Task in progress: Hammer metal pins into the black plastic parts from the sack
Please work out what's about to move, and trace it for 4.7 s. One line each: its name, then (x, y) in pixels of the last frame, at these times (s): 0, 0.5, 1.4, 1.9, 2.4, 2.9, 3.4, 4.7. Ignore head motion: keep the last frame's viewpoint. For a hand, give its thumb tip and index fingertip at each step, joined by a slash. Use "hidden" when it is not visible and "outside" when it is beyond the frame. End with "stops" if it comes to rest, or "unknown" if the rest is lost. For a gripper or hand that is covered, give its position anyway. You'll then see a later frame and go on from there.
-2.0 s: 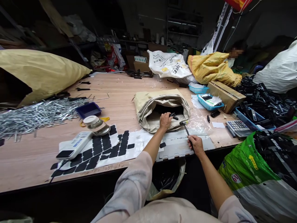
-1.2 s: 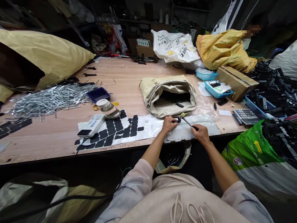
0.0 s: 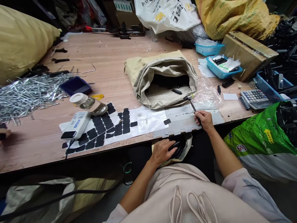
small hammer: (193, 107) (194, 106) (191, 109) (188, 112) (192, 106) (191, 106) (192, 106) (189, 111)
black plastic part: (177, 92) (178, 91) (175, 111) (175, 111) (175, 111) hidden hidden hidden
left hand: (177, 148)/(177, 144) (179, 92)/(180, 90) (177, 113)/(176, 110) (177, 113)/(176, 110) (177, 113)/(175, 111) (181, 147)/(180, 143) (164, 88)/(167, 86) (177, 112)/(175, 110)
right hand: (195, 112)/(194, 115) (196, 111)/(195, 115) (194, 115)/(193, 115) (192, 117)/(191, 117) (194, 111)/(193, 113) (194, 111)/(193, 114) (194, 110)/(193, 113) (192, 117)/(191, 116)

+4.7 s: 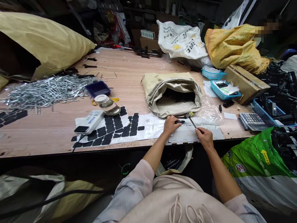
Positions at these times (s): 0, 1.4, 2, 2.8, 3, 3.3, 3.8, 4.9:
black plastic part: (180, 121) (180, 156) hidden hidden hidden hidden hidden hidden
left hand: (181, 123)/(180, 121) (179, 158)/(179, 155) unknown

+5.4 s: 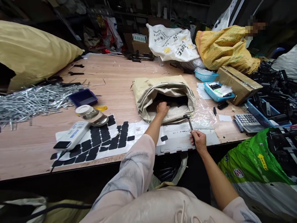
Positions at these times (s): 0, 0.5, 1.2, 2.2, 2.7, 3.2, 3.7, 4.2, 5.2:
small hammer: (190, 125) (189, 127) (182, 131) (189, 127) (189, 126) (189, 126) (189, 126) (187, 130) (193, 125)
left hand: (169, 106)/(169, 105) (174, 130)/(174, 128) (174, 130)/(174, 128) (177, 162)/(177, 161) unknown
right hand: (192, 131)/(190, 133) (190, 132)/(189, 133) (186, 137)/(185, 136) (190, 132)/(189, 134) (190, 131)/(189, 134) (191, 131)/(190, 134) (190, 132)/(189, 134) (189, 136)/(189, 135) (194, 131)/(193, 132)

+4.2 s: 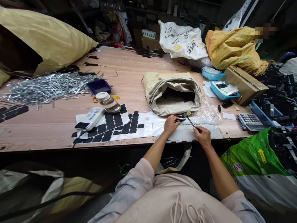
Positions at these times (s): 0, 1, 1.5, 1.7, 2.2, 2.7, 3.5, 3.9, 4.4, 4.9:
small hammer: (192, 123) (198, 119) (196, 120) (195, 120) (195, 119) (196, 119) (194, 119) (192, 121) (190, 122) (196, 120)
left hand: (180, 122)/(180, 119) (180, 122)/(180, 121) (169, 156)/(172, 154) (179, 153)/(181, 155) unknown
right hand: (194, 128)/(193, 128) (199, 123)/(197, 125) (197, 124)/(195, 126) (196, 124)/(195, 126) (196, 123)/(195, 126) (197, 123)/(195, 126) (196, 124)/(194, 126) (196, 127)/(195, 126) (193, 127)/(192, 127) (197, 123)/(196, 125)

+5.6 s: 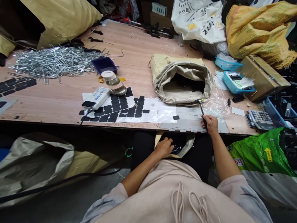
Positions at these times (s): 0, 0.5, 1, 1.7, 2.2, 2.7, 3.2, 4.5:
small hammer: (202, 111) (202, 110) (202, 110) (201, 110) (197, 113) (192, 113) (201, 111) (203, 109)
left hand: (174, 146)/(173, 143) (183, 86)/(183, 83) (182, 88)/(181, 87) (185, 111)/(186, 109) (185, 111)/(186, 108) (185, 111)/(185, 109) (187, 115)/(187, 113) (196, 91)/(196, 89)
right hand: (203, 115)/(202, 117) (203, 115)/(201, 117) (204, 114)/(201, 117) (202, 115)/(200, 118) (199, 118)/(198, 118) (195, 119)/(194, 118) (202, 115)/(200, 117) (204, 114)/(201, 117)

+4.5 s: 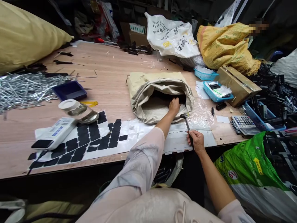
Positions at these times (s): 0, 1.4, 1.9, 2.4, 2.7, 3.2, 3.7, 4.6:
small hammer: (187, 126) (185, 131) (190, 128) (189, 127) (188, 127) (190, 126) (188, 128) (179, 133)
black plastic part: hidden (175, 109) (175, 109) (175, 109) (175, 109) (176, 105) (171, 128) (169, 127)
left hand: (180, 105)/(180, 102) (171, 130)/(172, 127) (171, 129)/(171, 127) (164, 176)/(165, 172) (180, 147)/(180, 146) (175, 107)/(174, 106) (170, 131)/(171, 128) (170, 130)/(170, 127)
right hand: (189, 131)/(188, 134) (188, 137)/(187, 137) (190, 134)/(188, 135) (190, 134)/(188, 135) (190, 134)/(188, 135) (191, 133)/(189, 135) (189, 134)/(188, 135) (182, 139)/(182, 139)

